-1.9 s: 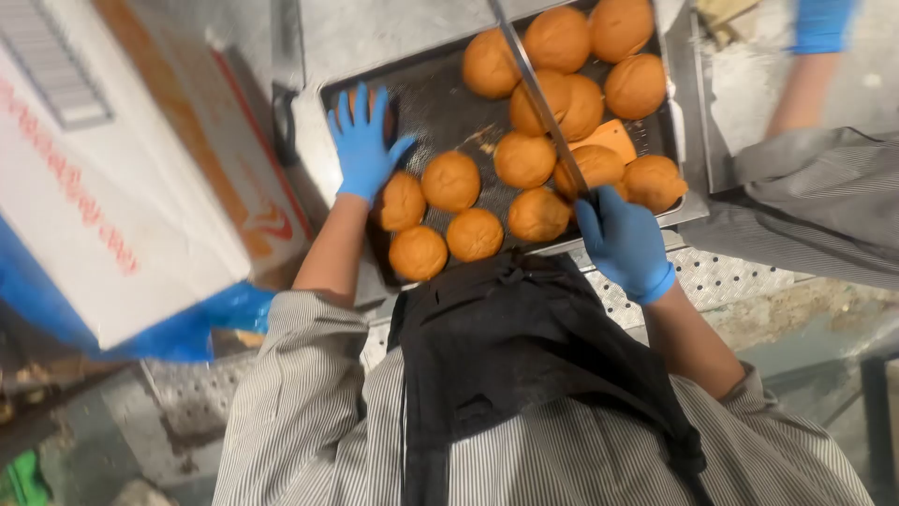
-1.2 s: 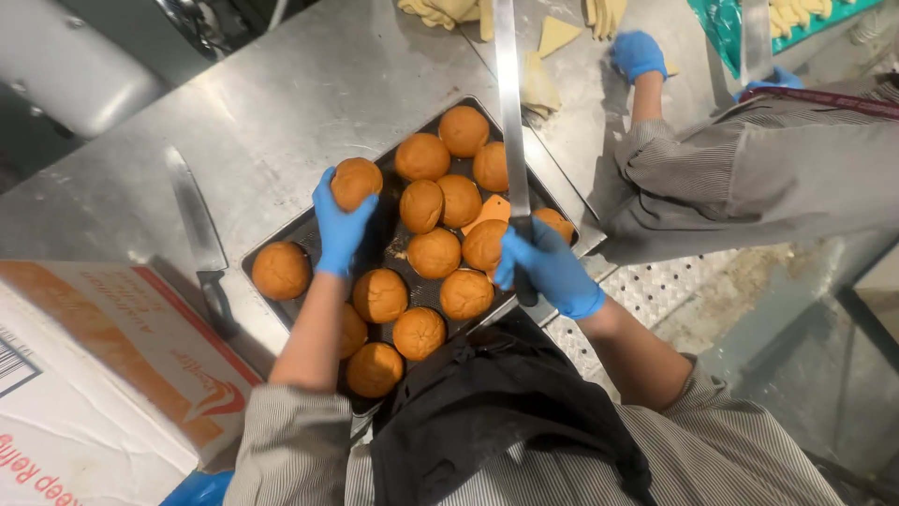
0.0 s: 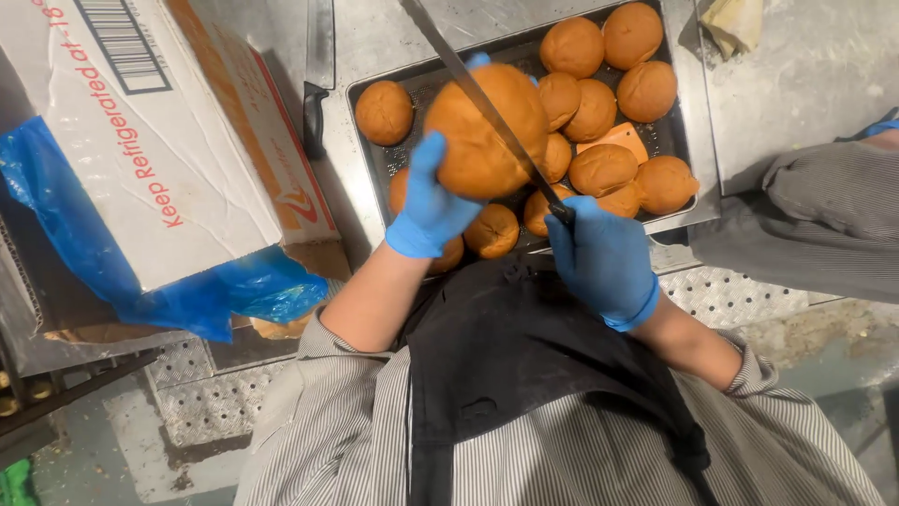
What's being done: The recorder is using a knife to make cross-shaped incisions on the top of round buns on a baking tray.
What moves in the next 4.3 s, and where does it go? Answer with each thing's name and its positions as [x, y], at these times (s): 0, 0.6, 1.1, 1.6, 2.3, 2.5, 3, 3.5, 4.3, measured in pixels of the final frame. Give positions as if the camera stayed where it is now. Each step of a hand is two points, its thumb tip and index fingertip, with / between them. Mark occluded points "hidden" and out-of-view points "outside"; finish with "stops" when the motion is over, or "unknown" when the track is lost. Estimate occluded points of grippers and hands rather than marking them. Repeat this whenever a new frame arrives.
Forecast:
long serrated knife: [480, 101] [465, 117] [464, 140] [485, 108] [461, 134] [464, 138] [475, 108] [489, 104] [554, 85]
round golden bun: [485, 131] [488, 148] [489, 161] [482, 128] [481, 157] [467, 143] [466, 119] [508, 144] [438, 85]
left hand: [432, 144]/[487, 100] [431, 146]/[479, 87] [399, 156]/[475, 113] [416, 128]/[482, 96] [407, 144]/[458, 77] [386, 128]/[470, 92] [403, 131]/[470, 89] [447, 148]/[502, 112] [429, 77]/[402, 59]
right hand: [547, 222]/[562, 212] [539, 240]/[553, 229] [557, 239]/[574, 237] [551, 234]/[566, 221] [538, 255]/[553, 243] [567, 248]/[577, 231] [540, 241]/[544, 222] [542, 227]/[555, 224] [591, 192]/[595, 191]

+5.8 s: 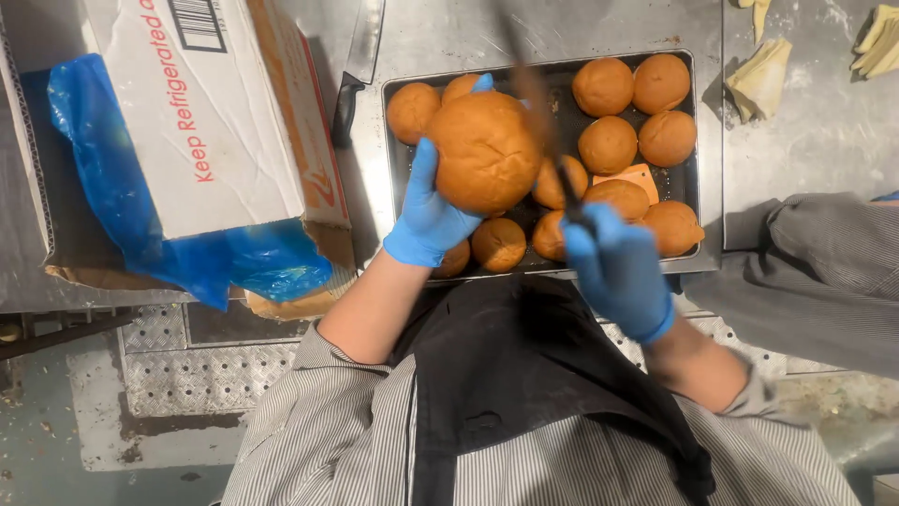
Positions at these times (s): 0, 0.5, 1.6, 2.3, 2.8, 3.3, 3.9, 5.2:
long serrated knife: [537, 105] [476, 132] [511, 123] [509, 124] [594, 123] [501, 132] [520, 123] [509, 125]
round golden bun: [485, 152] [484, 157] [493, 154] [514, 151] [485, 154] [490, 139] [493, 142] [510, 116]
left hand: [421, 140]/[482, 98] [432, 175]/[483, 127] [422, 136]/[497, 114] [453, 142]/[512, 112] [415, 174]/[479, 79] [417, 134]/[498, 109] [431, 139]/[501, 112] [482, 122]/[469, 94]
right hand: [570, 224]/[570, 220] [538, 257]/[549, 243] [559, 273]/[571, 266] [546, 252]/[559, 255] [615, 276]/[608, 274] [548, 270]/[557, 254] [559, 266]/[571, 270] [547, 217]/[563, 221]

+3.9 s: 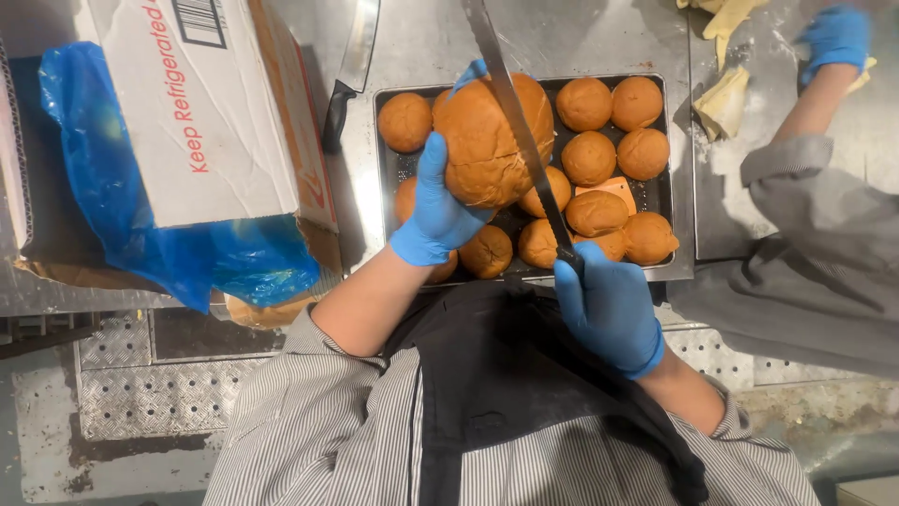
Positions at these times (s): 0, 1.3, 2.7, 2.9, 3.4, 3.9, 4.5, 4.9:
long serrated knife: [518, 124] [504, 127] [688, 105] [685, 82] [585, 75] [533, 96] [506, 97] [502, 104]
round golden bun: [492, 142] [506, 118] [509, 69] stops
round golden bun: [584, 104] [584, 104] [611, 125] [610, 140] [523, 116] [532, 136] [527, 122] [502, 111]
left hand: [431, 137]/[498, 114] [479, 123]/[464, 96] [595, 165]/[605, 97] [587, 170]/[567, 101] [456, 97]/[517, 80] [479, 137]/[525, 119] [462, 119]/[523, 97] [440, 90]/[505, 94]
right hand: [557, 263]/[569, 267] [541, 218]/[556, 222] [629, 175]/[625, 168] [623, 154]/[622, 156] [595, 201]/[600, 182] [557, 224]/[563, 215] [546, 234]/[559, 221] [568, 232]/[580, 224]

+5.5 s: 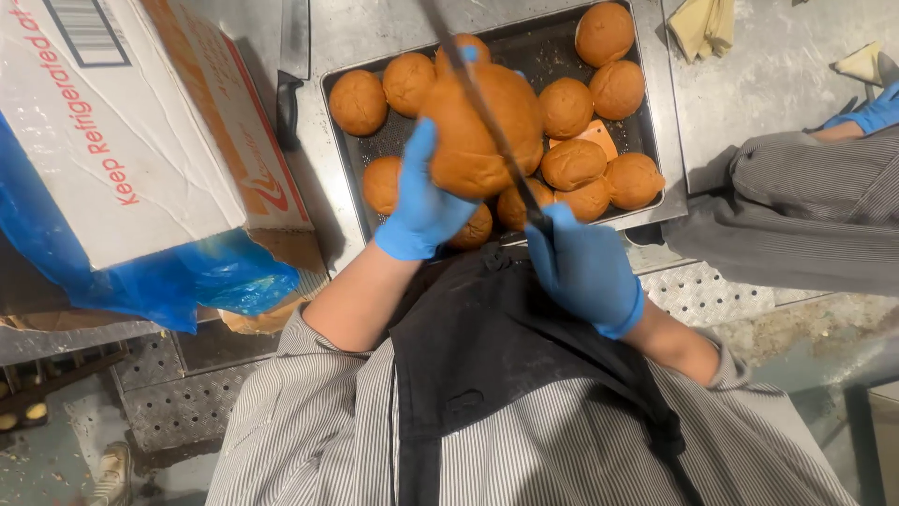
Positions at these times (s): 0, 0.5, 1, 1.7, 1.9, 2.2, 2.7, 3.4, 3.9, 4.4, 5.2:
long serrated knife: [482, 110] [456, 118] [508, 111] [496, 99] [513, 102] [559, 105] [629, 110] [678, 120] [675, 91] [578, 96] [436, 104]
round golden bun: [479, 131] [481, 136] [458, 114] [544, 143] [586, 126] [608, 105] [507, 87] [490, 75] stops
round golden bun: [604, 34] [604, 34] [604, 34] [604, 34] [604, 34] [604, 34] [604, 34] [597, 66] [527, 65] [445, 139] [435, 160]
left hand: [422, 123]/[479, 99] [407, 130]/[456, 79] [373, 106]/[454, 69] [472, 130]/[524, 97] [505, 109]/[552, 73] [526, 106]/[528, 64] [488, 89]/[480, 51] [587, 85]/[574, 29] [501, 49]/[500, 42] [356, 135]/[424, 95] [384, 171]/[442, 98]
right hand: [530, 229]/[545, 213] [529, 247]/[539, 233] [560, 247]/[564, 231] [545, 253]/[558, 241] [554, 246]/[569, 240] [587, 221]/[602, 219] [631, 224]/[636, 224] [670, 223]/[671, 223] [663, 212]/[665, 206] [581, 232]/[583, 222] [503, 259]/[511, 251]

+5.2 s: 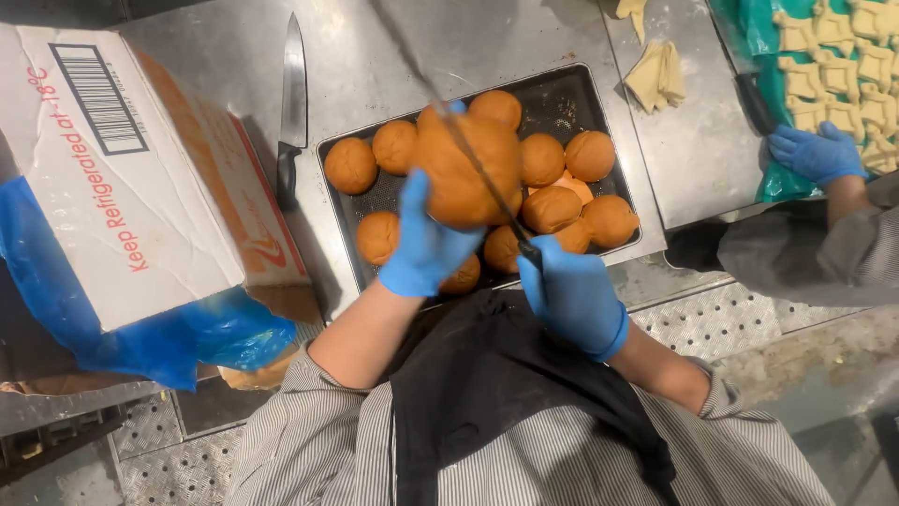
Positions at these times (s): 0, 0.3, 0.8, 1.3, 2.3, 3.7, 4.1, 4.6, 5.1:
long serrated knife: [457, 134] [464, 137] [452, 170] [467, 144] [450, 181] [524, 137] [856, 276] [772, 173] [584, 159]
round golden bun: [468, 170] [483, 181] [468, 189] [466, 171] [426, 164] [521, 127] [542, 117] [537, 111] [537, 111]
round golden bun: [379, 238] [379, 238] [379, 238] [379, 238] [379, 238] [379, 238] [379, 238] [379, 238] [350, 244]
left hand: [421, 187]/[463, 128] [445, 189]/[483, 139] [367, 170]/[458, 122] [409, 160]/[464, 117] [368, 149]/[436, 126] [504, 118]/[494, 98] [548, 104]/[541, 76] [421, 168]/[398, 141] [374, 268]/[346, 222]
right hand: [525, 263]/[532, 255] [518, 260]/[532, 257] [536, 283]/[544, 275] [538, 276]/[542, 262] [552, 278]/[565, 263] [558, 235]/[575, 234] [737, 272]/[720, 277] [707, 187]/[691, 206] [503, 232]/[492, 255]

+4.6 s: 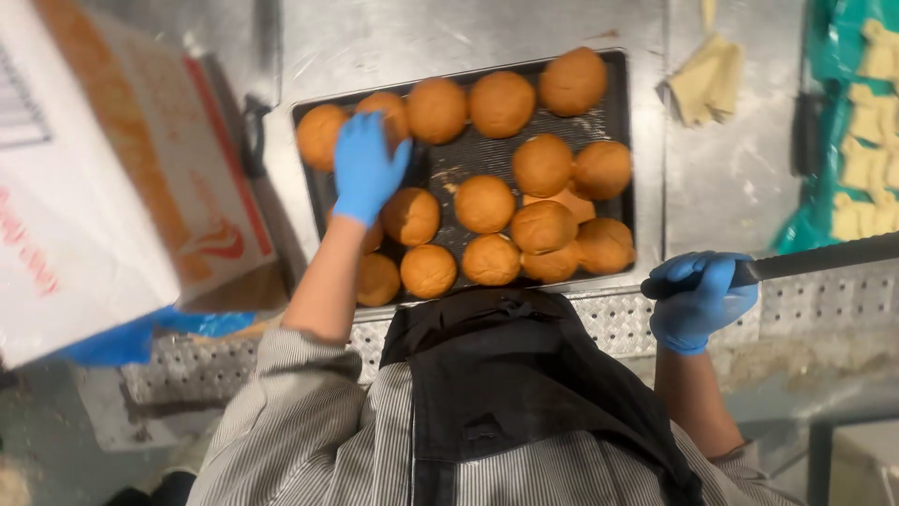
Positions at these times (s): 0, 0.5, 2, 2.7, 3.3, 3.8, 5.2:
long serrated knife: [801, 263] [587, 232] [343, 268] [327, 278] [353, 271] [344, 263] [338, 263]
round golden bun: [354, 229] [316, 237] [320, 305] [313, 321] [346, 315] [303, 366] [341, 315]
left hand: [409, 145]/[383, 108] [350, 256]/[319, 204] [265, 307]/[347, 243] [233, 298]/[339, 249] [293, 309]/[363, 254] [234, 347]/[306, 267] [292, 290]/[363, 252]
right hand: [724, 255]/[698, 270] [483, 279]/[469, 298] [411, 385]/[421, 373] [421, 382]/[439, 381] [411, 371]/[427, 374] [427, 370]/[439, 366] [407, 369]/[424, 364]

